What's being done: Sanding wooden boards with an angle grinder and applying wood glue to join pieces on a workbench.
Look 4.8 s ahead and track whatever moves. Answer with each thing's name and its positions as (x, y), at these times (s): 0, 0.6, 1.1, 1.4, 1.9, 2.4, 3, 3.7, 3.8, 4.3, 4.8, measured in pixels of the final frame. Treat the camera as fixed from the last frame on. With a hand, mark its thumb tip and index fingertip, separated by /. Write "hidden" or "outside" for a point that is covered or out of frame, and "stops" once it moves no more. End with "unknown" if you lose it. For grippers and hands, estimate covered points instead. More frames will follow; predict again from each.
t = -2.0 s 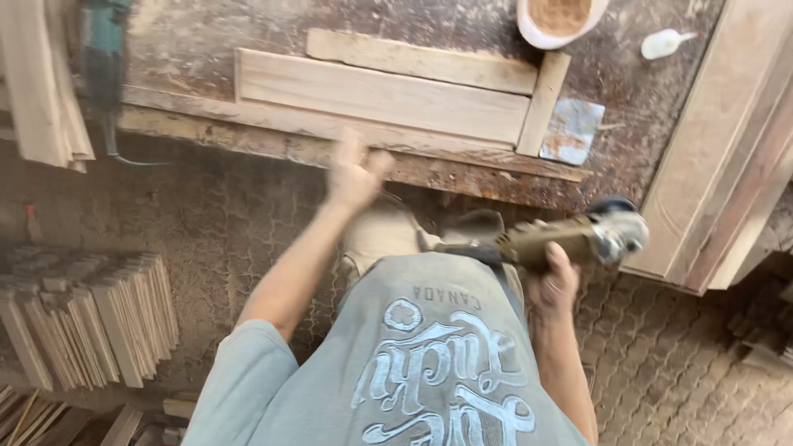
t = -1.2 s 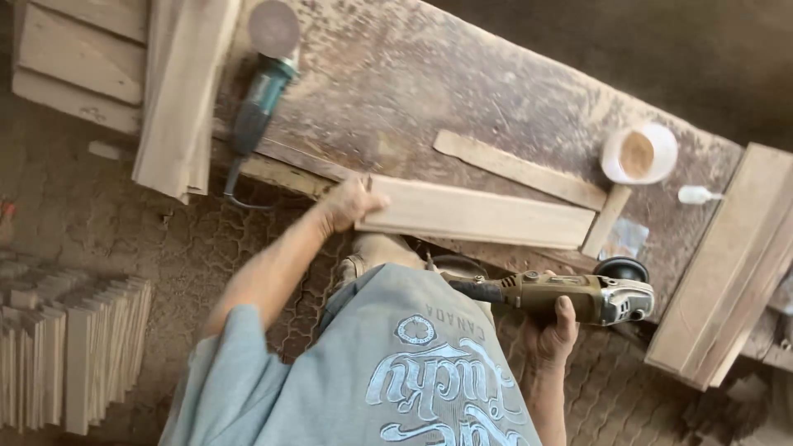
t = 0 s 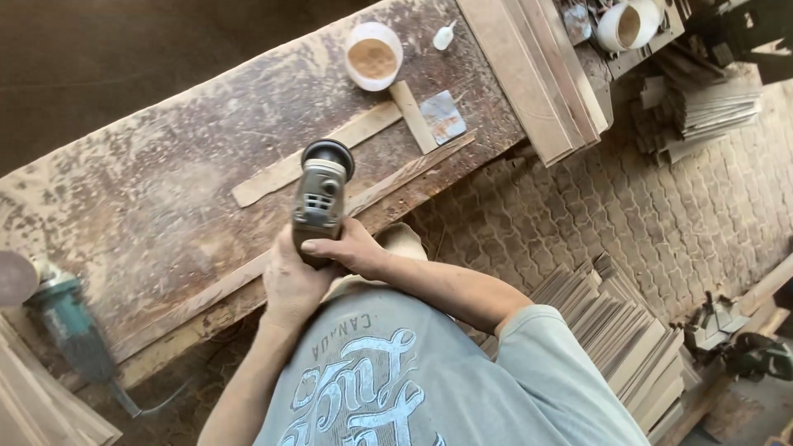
olive angle grinder: (320, 208) (337, 229) (348, 227) (334, 261) (327, 314) (311, 363) (198, 336) (444, 185) (468, 165) (496, 105) (496, 105)
pale grooved wooden board: (514, 68) (494, 35) (498, 45) (467, 37) (308, 198) (300, 198) (290, 209) stops
left hand: (341, 263)/(301, 225) (368, 247)/(337, 249) (377, 243)/(350, 251) (365, 270)/(337, 277) (362, 317)/(337, 326) (348, 358)/(326, 371) (227, 342)/(189, 334) (423, 221)/(403, 214) (427, 222)/(407, 222) (395, 199)/(377, 200) (395, 191)/(378, 195)
right hand: (311, 249)/(306, 228) (520, 128)/(551, 90) (525, 104)/(549, 107) (509, 111)/(533, 109) (380, 159)/(384, 138) (364, 183)/(328, 159) (339, 219)/(324, 209) (477, 232)/(480, 218) (489, 222)/(498, 216) (521, 149)/(531, 144) (448, 19)/(457, 20)

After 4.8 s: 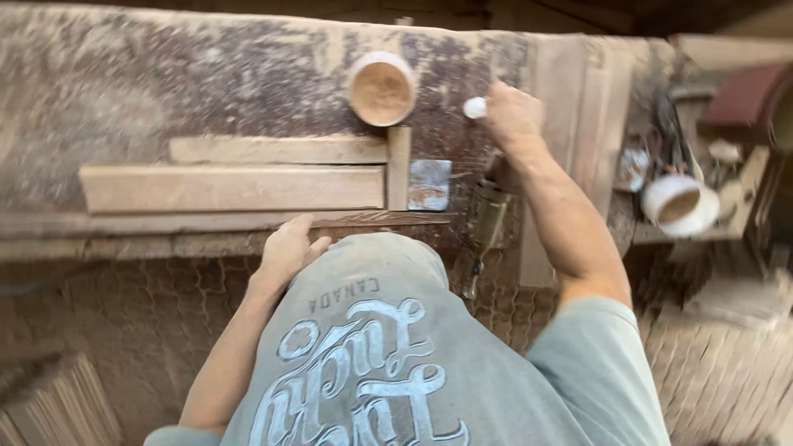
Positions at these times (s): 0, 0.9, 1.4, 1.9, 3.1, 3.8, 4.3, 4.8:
small white glue bottle: (476, 108) (321, 240) (219, 328) (178, 293) (45, 236) (74, 260) (70, 246) (95, 221)
white plastic tub of sawdust: (380, 89) (380, 89) (380, 89) (380, 89) (275, 72) (203, 89) stops
left hand: (324, 242)/(309, 233) (292, 358)/(303, 361) (224, 348)/(228, 314) (187, 295)/(188, 295) (31, 236)/(53, 230) (81, 257)/(71, 256) (75, 244)/(63, 244) (85, 219)/(106, 231)
right hand: (490, 100)/(498, 106) (293, 358)/(309, 356) (381, 213)/(375, 211) (316, 53)/outside (259, 74)/(266, 81) (79, 178)/(67, 177) (180, 257)/(138, 213) (195, 224)/(170, 173)

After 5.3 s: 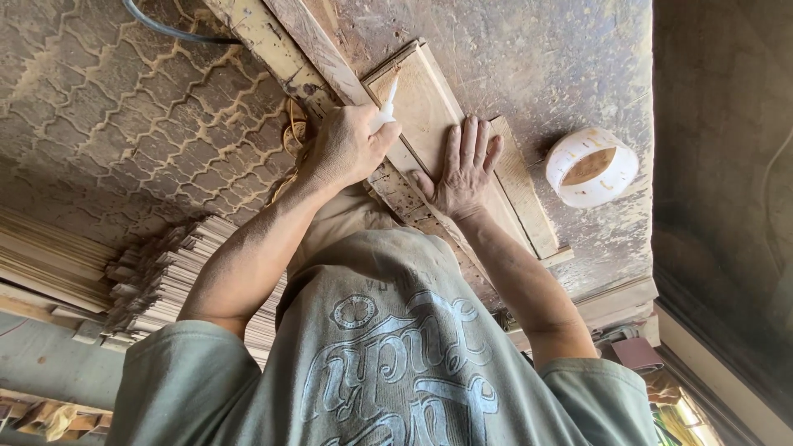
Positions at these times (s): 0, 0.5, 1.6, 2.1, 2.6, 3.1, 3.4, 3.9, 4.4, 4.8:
small white glue bottle: (383, 118) (385, 122) (363, 115) (342, 129) (319, 125) (317, 113) (335, 113) (375, 110) (381, 120) (424, 177)
left hand: (392, 126)/(377, 135) (389, 129)/(379, 138) (375, 121)/(355, 137) (360, 130)/(347, 144) (338, 132)/(324, 141) (337, 122)/(324, 133) (353, 120)/(340, 127) (391, 119)/(363, 139) (395, 128)/(368, 148) (418, 186)/(412, 173)
right hand: (410, 172)/(452, 124) (409, 172)/(453, 123) (576, 160)/(576, 154) (527, 144)/(524, 141) (362, 127)/(398, 73) (332, 151)/(333, 101) (372, 96)/(392, 42) (402, 190)/(403, 151) (402, 189)/(405, 153) (411, 201)/(422, 175)

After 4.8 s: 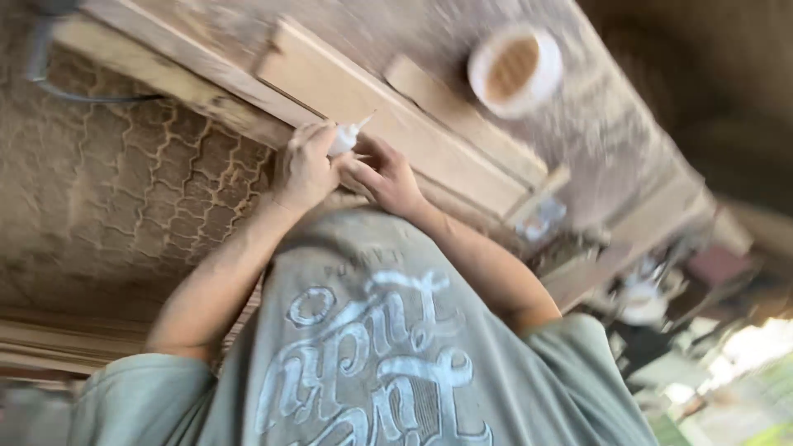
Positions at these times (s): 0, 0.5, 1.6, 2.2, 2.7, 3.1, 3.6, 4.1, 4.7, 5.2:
olive angle grinder: (564, 251) (564, 251) (524, 258) (249, 172) (385, 210) (273, 141) (286, 145) (403, 207) (481, 243) (318, 146)
small white glue bottle: (343, 138) (570, 191) (589, 196) stops
left hand: (348, 151)/(337, 140) (288, 89)/(250, 61) (406, 259)/(403, 224) (243, 243)/(261, 254) (348, 251)/(328, 253) (256, 207)/(265, 229) (274, 221)/(256, 215) (364, 252)/(346, 267) (438, 273)/(410, 269) (285, 204)/(286, 227)
right hand: (342, 166)/(348, 139) (561, 184)/(574, 185) (506, 258)/(514, 245) (231, 190)/(243, 167) (376, 215)/(366, 203) (243, 163)/(257, 141) (252, 171)/(263, 157) (379, 217)/(387, 202) (469, 247)/(462, 236) (288, 160)/(299, 139)

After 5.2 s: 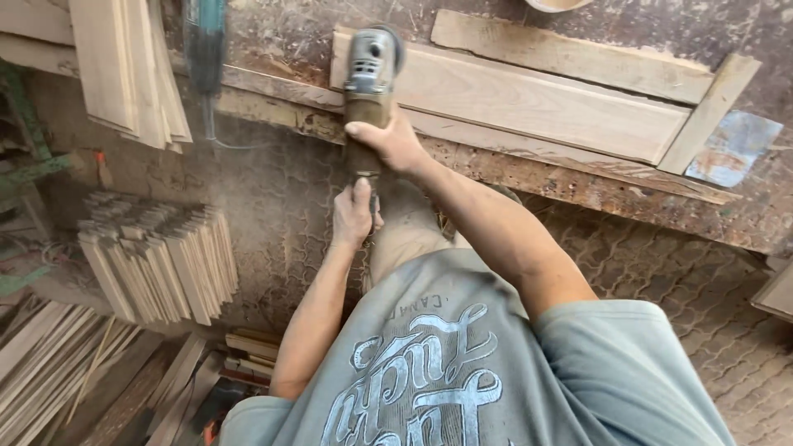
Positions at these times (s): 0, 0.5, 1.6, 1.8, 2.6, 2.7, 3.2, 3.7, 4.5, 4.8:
olive angle grinder: (367, 109) (468, 152) (343, 127) (345, 133) (567, 182) (513, 164) (333, 137) (575, 192) (348, 149) (372, 160)
left hand: (363, 181)/(374, 208) (447, 218)/(439, 242) (344, 194)/(367, 225) (345, 199)/(362, 225) (526, 239)/(498, 241) (479, 227)/(459, 232) (336, 202)/(359, 232) (518, 243)/(496, 245) (346, 213)/(365, 246) (370, 223)/(383, 259)
right hand: (341, 128)/(354, 111) (445, 175)/(458, 152) (317, 153)/(330, 132) (325, 158)/(342, 139) (545, 190)/(548, 180) (494, 180)/(500, 168) (319, 163)/(332, 141) (552, 200)/(560, 186) (324, 175)/(333, 152) (356, 185)/(368, 162)

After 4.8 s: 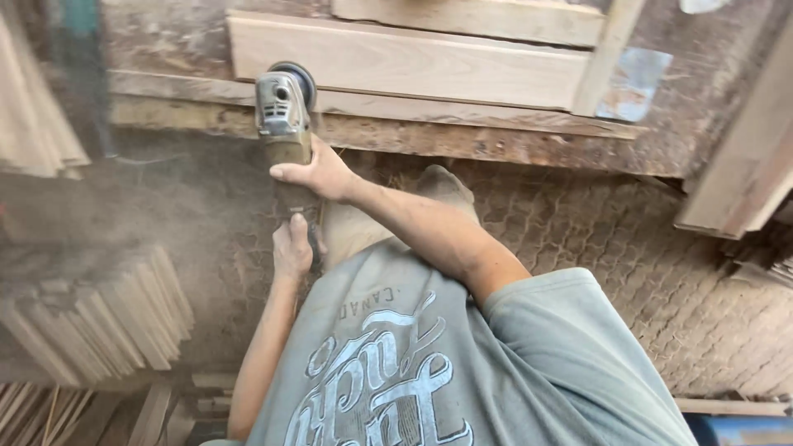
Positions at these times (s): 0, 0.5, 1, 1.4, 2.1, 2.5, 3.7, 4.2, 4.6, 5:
olive angle grinder: (287, 146) (572, 180) (702, 179) (704, 128) (694, 153) stops
pale grooved wooden board: (406, 62) (406, 62) (406, 62) (406, 62) (395, 67) (395, 112) outside hidden hidden hidden
tan wooden board: (741, 136) (741, 136) (741, 136) (741, 136) (741, 136) (741, 136) (741, 136) (741, 136) outside outside
left hand: (299, 212)/(322, 249) (524, 250)/(498, 227) (559, 225)/(552, 202) (397, 199)/(391, 205) (236, 18)/(229, 26) (254, 155)/(238, 129) (106, 14)/(86, 11) (402, 151)/(395, 136) (477, 196)/(461, 181) (516, 200)/(492, 185)
right hand: (273, 174)/(282, 149) (556, 190)/(563, 175) (669, 175)/(696, 164) (668, 135)/(723, 141) (527, 153)/(531, 152) (457, 110)/(449, 107) (411, 198)/(424, 189) (630, 249)/(648, 250) (684, 207)/(767, 191) (728, 212)/outside

